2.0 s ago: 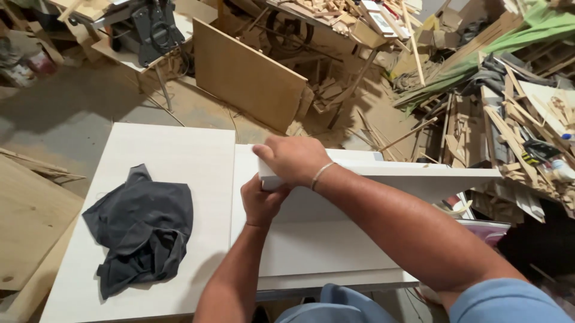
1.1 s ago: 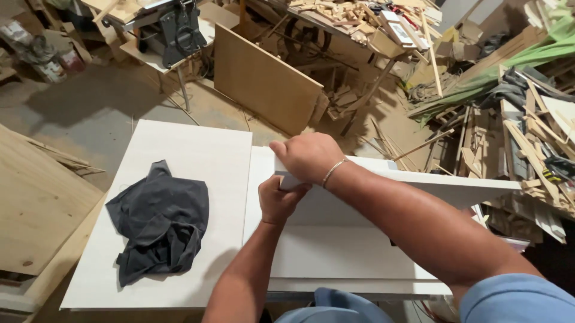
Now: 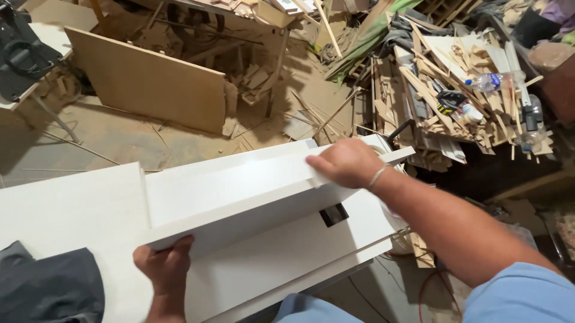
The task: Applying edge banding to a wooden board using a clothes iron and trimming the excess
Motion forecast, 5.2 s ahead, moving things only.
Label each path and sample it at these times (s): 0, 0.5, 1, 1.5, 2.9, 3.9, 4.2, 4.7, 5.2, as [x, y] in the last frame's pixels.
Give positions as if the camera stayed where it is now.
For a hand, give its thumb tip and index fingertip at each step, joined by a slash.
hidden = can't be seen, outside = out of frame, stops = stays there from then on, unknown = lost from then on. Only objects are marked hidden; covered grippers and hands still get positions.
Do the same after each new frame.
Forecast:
large white laminated board: [274, 211] [271, 208] [268, 213] [282, 203] [275, 212] [271, 214] [271, 215] [288, 210] [284, 209]
small white wooden block: [321, 176] [391, 149] [279, 186] [125, 247] [381, 160] [312, 183] [296, 186] [181, 217] [212, 212]
left hand: [188, 233]/[180, 251] [182, 236]/[169, 258] [198, 228]/[176, 248] [198, 227]/[183, 239] [182, 235]/[168, 265] [197, 232]/[177, 249] [200, 234]/[176, 249] stops
right hand: [305, 156]/[334, 176] [381, 134]/[401, 152] [264, 173]/[290, 186] [93, 235]/[157, 229] [371, 145]/[392, 163] [312, 206]/[294, 156] [295, 208]/[282, 162] [190, 241]/[173, 191] [213, 237]/[203, 181]

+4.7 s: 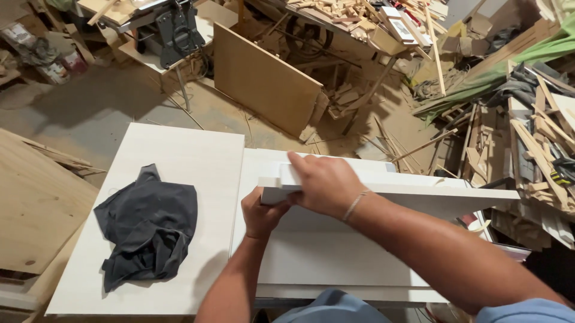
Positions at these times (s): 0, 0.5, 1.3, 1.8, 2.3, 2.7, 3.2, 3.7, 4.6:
large white laminated board: [377, 205] [371, 204] [351, 204] [355, 206] [357, 206] [354, 206] [355, 207] [357, 213] [371, 212]
small white wooden block: [290, 177] [316, 181] [486, 186] [479, 192] [490, 191] [468, 189] [373, 190] [299, 191] [252, 194]
left hand: [293, 200]/[271, 203] [291, 204]/[267, 207] [275, 199]/[261, 213] [274, 203]/[257, 214] [280, 201]/[259, 212] [280, 203]/[261, 212] [293, 206]/[267, 211] [295, 206]/[269, 206] [290, 206]/[273, 207]
right hand: [291, 199]/[291, 155] [311, 201]/[317, 154] [474, 206]/[480, 165] [486, 185]/[480, 191] [494, 180]/[503, 200] [464, 174]/[482, 196] [365, 176]/[383, 188] [291, 176]/[304, 184] [249, 179]/[277, 187]

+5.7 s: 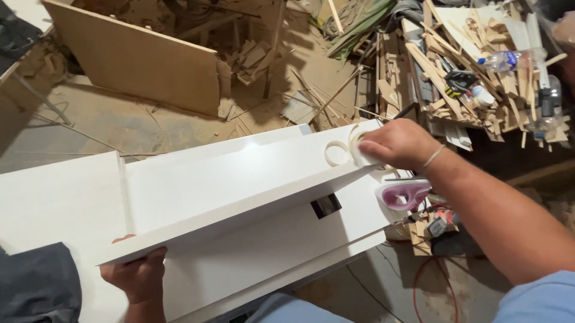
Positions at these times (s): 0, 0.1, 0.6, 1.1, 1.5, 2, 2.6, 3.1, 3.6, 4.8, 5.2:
large white laminated board: [247, 214] [246, 216] [251, 214] [245, 231] [262, 228] [271, 209] [244, 219] [241, 215] [260, 217] [254, 206] [252, 212]
small white wooden block: [365, 155] [374, 152] [350, 166] [165, 249] [41, 302] [106, 277] [257, 208] [365, 153] [390, 149] [365, 227] [378, 226]
left hand: [155, 244]/[145, 248] [156, 242]/[144, 248] [167, 239]/[152, 255] [174, 244]/[145, 257] [174, 240]/[153, 255] [174, 236]/[153, 247] [153, 244]/[139, 245] [149, 252]/[136, 254] [149, 246]/[138, 263] [131, 254]/[103, 252] [138, 252]/[113, 259]
right hand: [359, 145]/[381, 159] [371, 142]/[392, 154] [343, 155]/[367, 168] [155, 232]/[202, 221] [27, 282]/[109, 251] [90, 257]/[155, 236] [247, 191]/[284, 197] [357, 135]/[379, 159] [383, 129]/[397, 152] [356, 206]/[366, 188] [377, 191]/[369, 145]

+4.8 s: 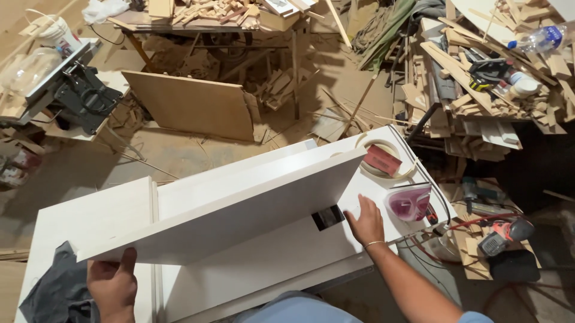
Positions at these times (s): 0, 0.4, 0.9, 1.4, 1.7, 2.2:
large white laminated board: [243, 214] [237, 218] [219, 224] [228, 222] [227, 224] [243, 215]
left hand: [133, 249]/[115, 247] [137, 247]/[121, 252] [167, 240]/[114, 199] [163, 249]/[129, 198] [156, 248]/[118, 200] [161, 264]/[160, 261]
right hand: [347, 213]/[361, 195] [291, 188]/[295, 148] [278, 159]/[290, 147] [289, 159]/[298, 146] [298, 158]/[307, 145] [333, 198]/[335, 186]

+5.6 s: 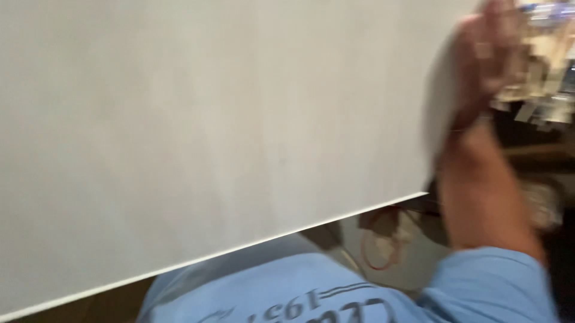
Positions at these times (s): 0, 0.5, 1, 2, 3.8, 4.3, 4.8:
large white laminated board: [207, 117] [227, 103] [196, 140] [184, 155] [179, 165] [197, 168] [200, 162]
right hand: [534, 48]/[519, 38] [430, 30]/[429, 28] [397, 84]/[396, 51] [403, 96]/[396, 63] [391, 130]/[383, 96] [415, 114]/[381, 121] [370, 121]/[361, 122]

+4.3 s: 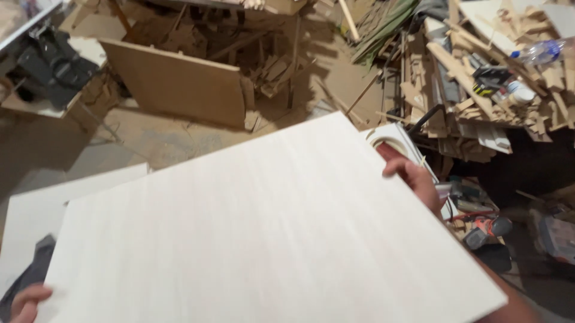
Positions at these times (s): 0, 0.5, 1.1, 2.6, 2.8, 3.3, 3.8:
large white laminated board: [252, 242] [253, 235] [252, 270] [262, 227] [263, 223] [266, 222] [277, 216]
left hand: outside/[14, 274] [128, 292]/[97, 272] [134, 286]/[133, 284] [155, 281]/[163, 269] [129, 284]/[136, 281] [117, 246]/[126, 248] [110, 247]/[121, 247]
right hand: [412, 164]/[388, 176] [378, 178]/[375, 180] [378, 233]/[381, 236] [371, 181]/[366, 194] [387, 189]/[387, 194] [383, 172]/[396, 151] [228, 264]/[216, 223]

